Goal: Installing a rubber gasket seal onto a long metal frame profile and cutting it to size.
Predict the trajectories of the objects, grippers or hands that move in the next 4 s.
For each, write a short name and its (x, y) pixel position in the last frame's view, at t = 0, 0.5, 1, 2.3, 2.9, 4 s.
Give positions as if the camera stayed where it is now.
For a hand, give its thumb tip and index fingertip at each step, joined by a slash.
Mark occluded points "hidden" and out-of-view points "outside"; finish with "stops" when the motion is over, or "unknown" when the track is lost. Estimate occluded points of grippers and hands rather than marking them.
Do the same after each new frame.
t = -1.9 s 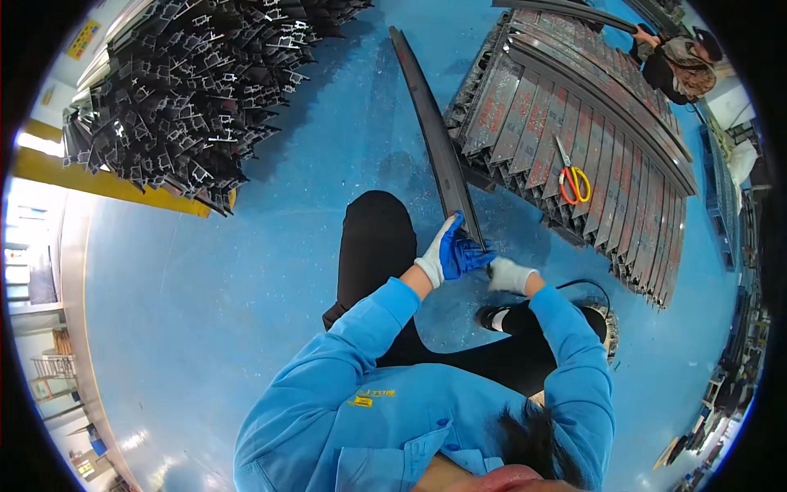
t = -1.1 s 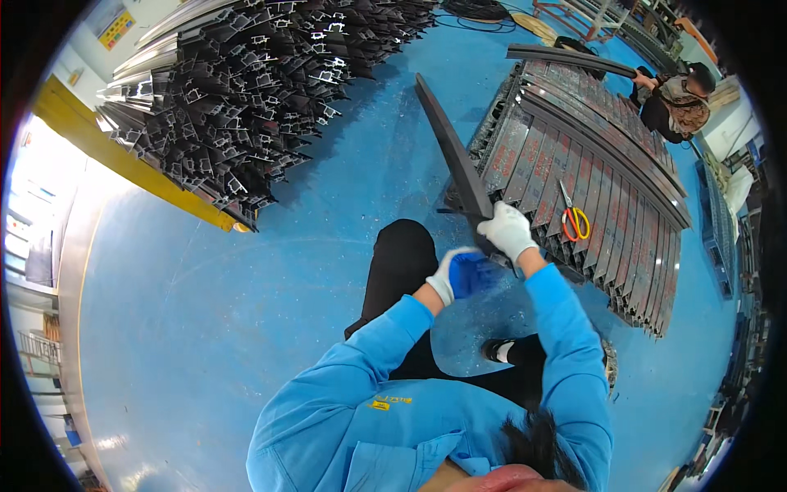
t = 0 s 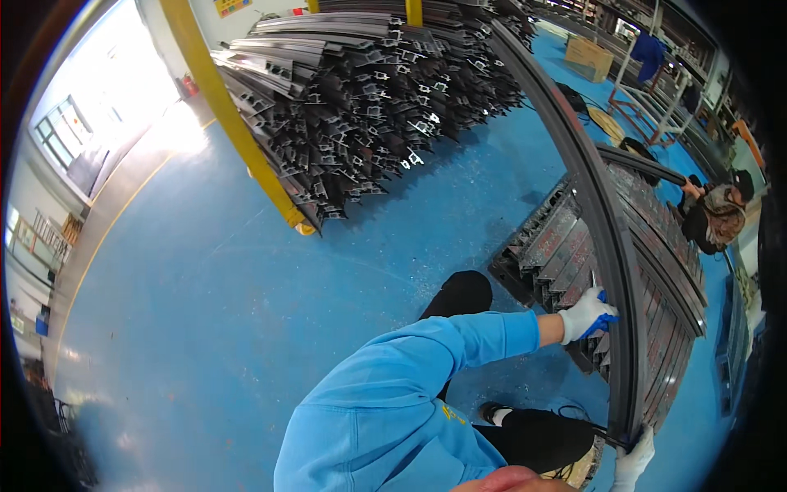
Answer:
long dark metal frame profile: (605, 215) (521, 103) (381, 29) hidden hidden hidden
long dark metal frame profile: (642, 251) (642, 251) (642, 251) (642, 251) (642, 251) (639, 268)
long dark metal frame profile: (640, 237) (640, 237) (640, 237) (640, 237) (640, 237) (657, 255)
black rubber gasket strip: (596, 428) (641, 347) (515, 87) (523, 354) (549, 326) (579, 350)
left hand: (602, 295)/(602, 285) (547, 161)/(544, 150) (348, 17)/(336, 26) (348, 41)/(354, 32) (548, 177)/(552, 159) (581, 216)/(575, 198)
right hand: (619, 446)/(641, 420) (654, 307)/(672, 278) (454, 20)/(476, 8) (636, 351)/(637, 351) (547, 346)/(554, 338) (550, 365)/(555, 356)

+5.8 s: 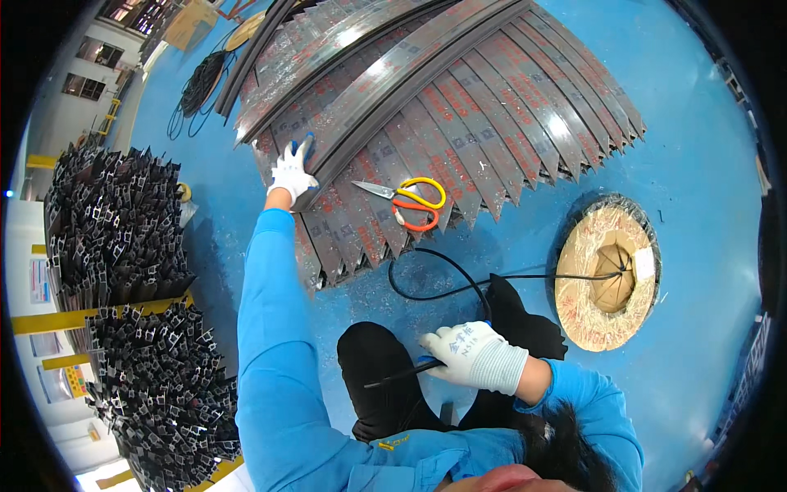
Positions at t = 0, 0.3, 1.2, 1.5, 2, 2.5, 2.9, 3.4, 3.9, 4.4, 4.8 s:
long dark metal frame profile: (406, 86) (409, 96) (392, 116) (394, 115) (404, 104) (435, 157) (417, 198) (330, 251) (307, 321) (317, 316) (332, 299)
long dark metal frame profile: (393, 66) (394, 79) (368, 91) (363, 90) (355, 182) stops
black rubber gasket strip: (477, 292) (474, 294) (470, 298) (474, 301) (478, 306) (430, 313) (414, 318) (410, 324) (388, 285) (390, 284) (391, 296)
left hand: (318, 183)/(308, 142) (316, 194)/(313, 154) (281, 190)/(274, 164) (277, 186)/(266, 161) (304, 209)/(291, 191) (335, 277)/(321, 254) (349, 368)/(326, 345) (381, 417)/(339, 378) (353, 395)/(327, 376) (335, 358)/(321, 355) (368, 345)/(382, 334)
right hand: (433, 362)/(440, 346) (424, 369)/(429, 349) (424, 375)/(426, 355) (426, 377)/(428, 357) (420, 370)/(427, 352) (431, 185)/(417, 198) (400, 226)/(389, 243) (340, 258)/(345, 273) (321, 330)/(332, 337) (348, 340)/(358, 342) (377, 334)/(381, 322)

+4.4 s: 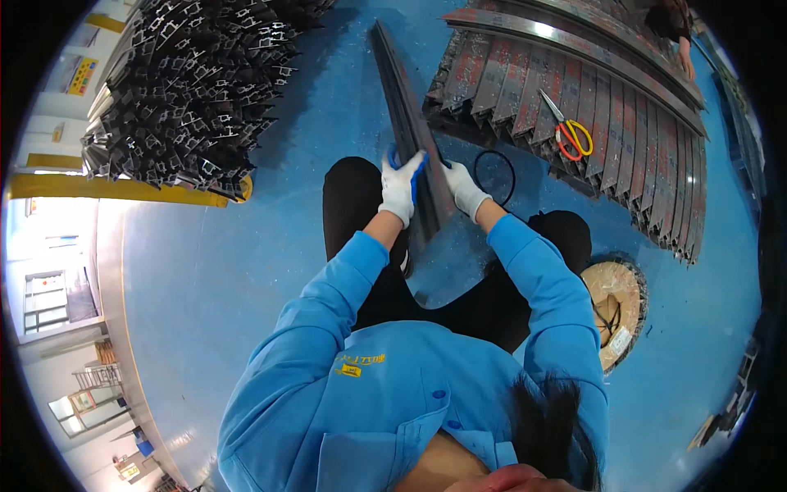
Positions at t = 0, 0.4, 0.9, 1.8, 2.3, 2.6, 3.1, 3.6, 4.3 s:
long dark metal frame profile: (412, 129) (427, 132) (439, 118) (462, 126) (463, 127) (464, 128) (464, 127) stops
black rubber gasket strip: (502, 156) (502, 161) (500, 195) (485, 225) stops
left hand: (424, 158)/(398, 152) (438, 181)/(451, 186) (451, 158)/(469, 157) (457, 157)/(473, 155) (456, 158)/(471, 156) (458, 158)/(476, 156) (457, 157)/(474, 153) (456, 158)/(471, 154) (460, 158)/(471, 160)
right hand: (431, 162)/(428, 174) (467, 174)/(467, 174) (505, 226)/(506, 212) (492, 249)/(497, 236) (484, 245)/(489, 231) (489, 246)/(495, 231) (495, 254)/(499, 238) (492, 254)/(495, 235) (493, 250)/(495, 230)

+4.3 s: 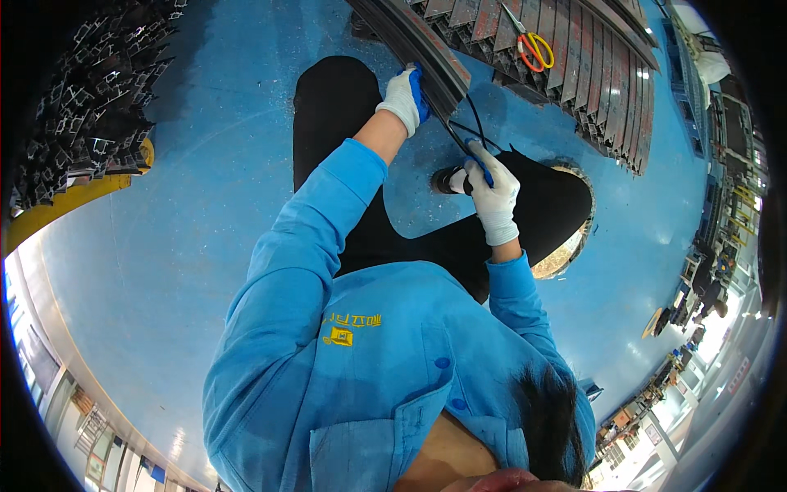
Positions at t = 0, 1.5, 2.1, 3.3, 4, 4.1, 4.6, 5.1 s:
long dark metal frame profile: (408, 34) (400, 23) (397, 19) (401, 11) (402, 11) (401, 10) stops
black rubber gasket strip: (460, 143) (452, 121) (457, 127) (462, 110) (462, 109) (460, 103) (463, 112) (467, 120)
left hand: (410, 66)/(421, 67) (437, 49)/(442, 55) (433, 46)/(439, 53) (444, 30)/(446, 34) (441, 34)/(447, 34) (440, 34)/(445, 33) (440, 38)/(443, 42) (440, 39)/(443, 41)
right hand: (472, 166)/(474, 144) (459, 147)/(451, 117) (463, 151)/(455, 120) (471, 128)/(465, 99) (468, 130)/(469, 104) (462, 121)/(464, 94) (463, 131)/(458, 101) (473, 146)/(466, 113)

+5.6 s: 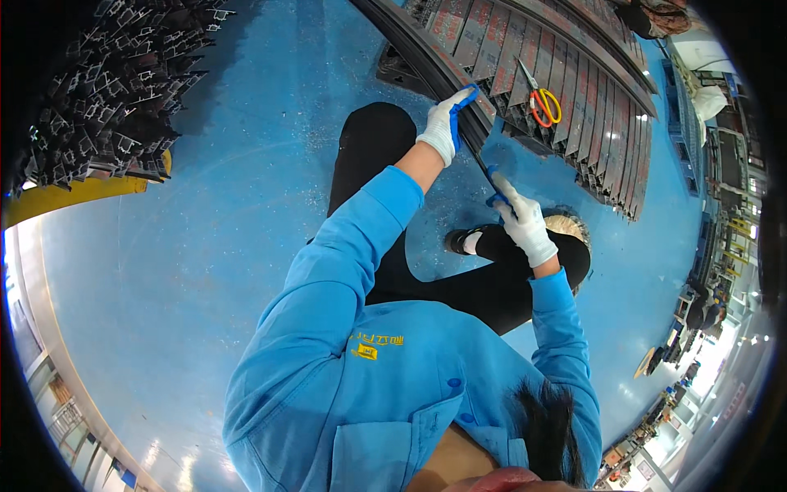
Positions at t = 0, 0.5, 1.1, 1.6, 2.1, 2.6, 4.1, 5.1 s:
black rubber gasket strip: (488, 176) (489, 174) (483, 163) (482, 161) (492, 171) (580, 215) (494, 193) (485, 176)
left hand: (468, 92)/(469, 90) (463, 92)/(464, 94) (471, 94)/(473, 94) (475, 97)/(476, 100) (477, 99)/(478, 104) (474, 87)/(481, 91) (481, 103)/(477, 112) (477, 105)/(466, 116)
right hand: (495, 201)/(491, 173) (495, 196)/(494, 167) (486, 183)/(487, 151) (487, 186)/(484, 157) (496, 188)/(496, 157) (673, 274)/(679, 260) (491, 205)/(489, 177) (488, 194)/(483, 166)

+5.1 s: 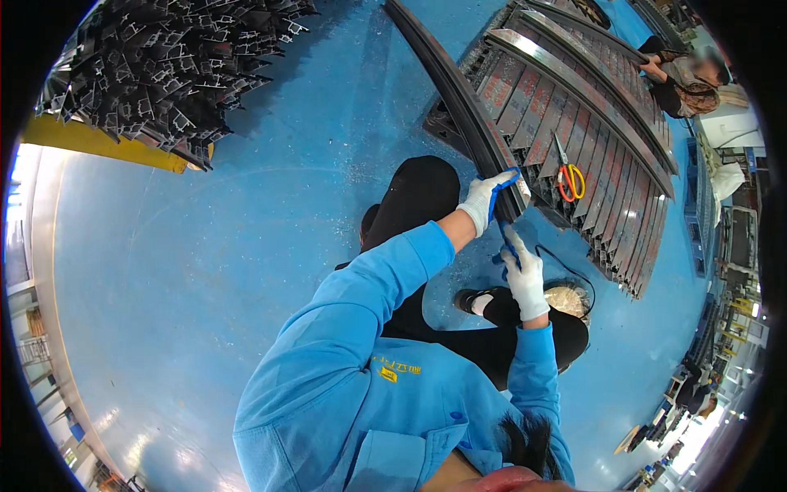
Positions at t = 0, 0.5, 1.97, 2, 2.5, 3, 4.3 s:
long dark metal frame profile: (467, 108) (471, 116) (490, 140) (488, 141) (488, 135) stops
black rubber gasket strip: (507, 240) (510, 238) (510, 249) (509, 249) (516, 259) (517, 260) (528, 243)
scissors with red and yellow handles: (568, 172) (568, 172) (577, 238) (574, 247) (510, 312) (505, 302) (509, 297)
left hand: (511, 173)/(500, 181) (491, 177)/(505, 192) (504, 208)/(520, 216) (505, 208)/(522, 216) stops
right hand: (507, 257)/(506, 231) (504, 245)/(505, 223) (567, 249)/(570, 230) (567, 259)/(567, 240) (523, 310)/(496, 306) (512, 289)/(487, 294) (517, 288)/(498, 299)

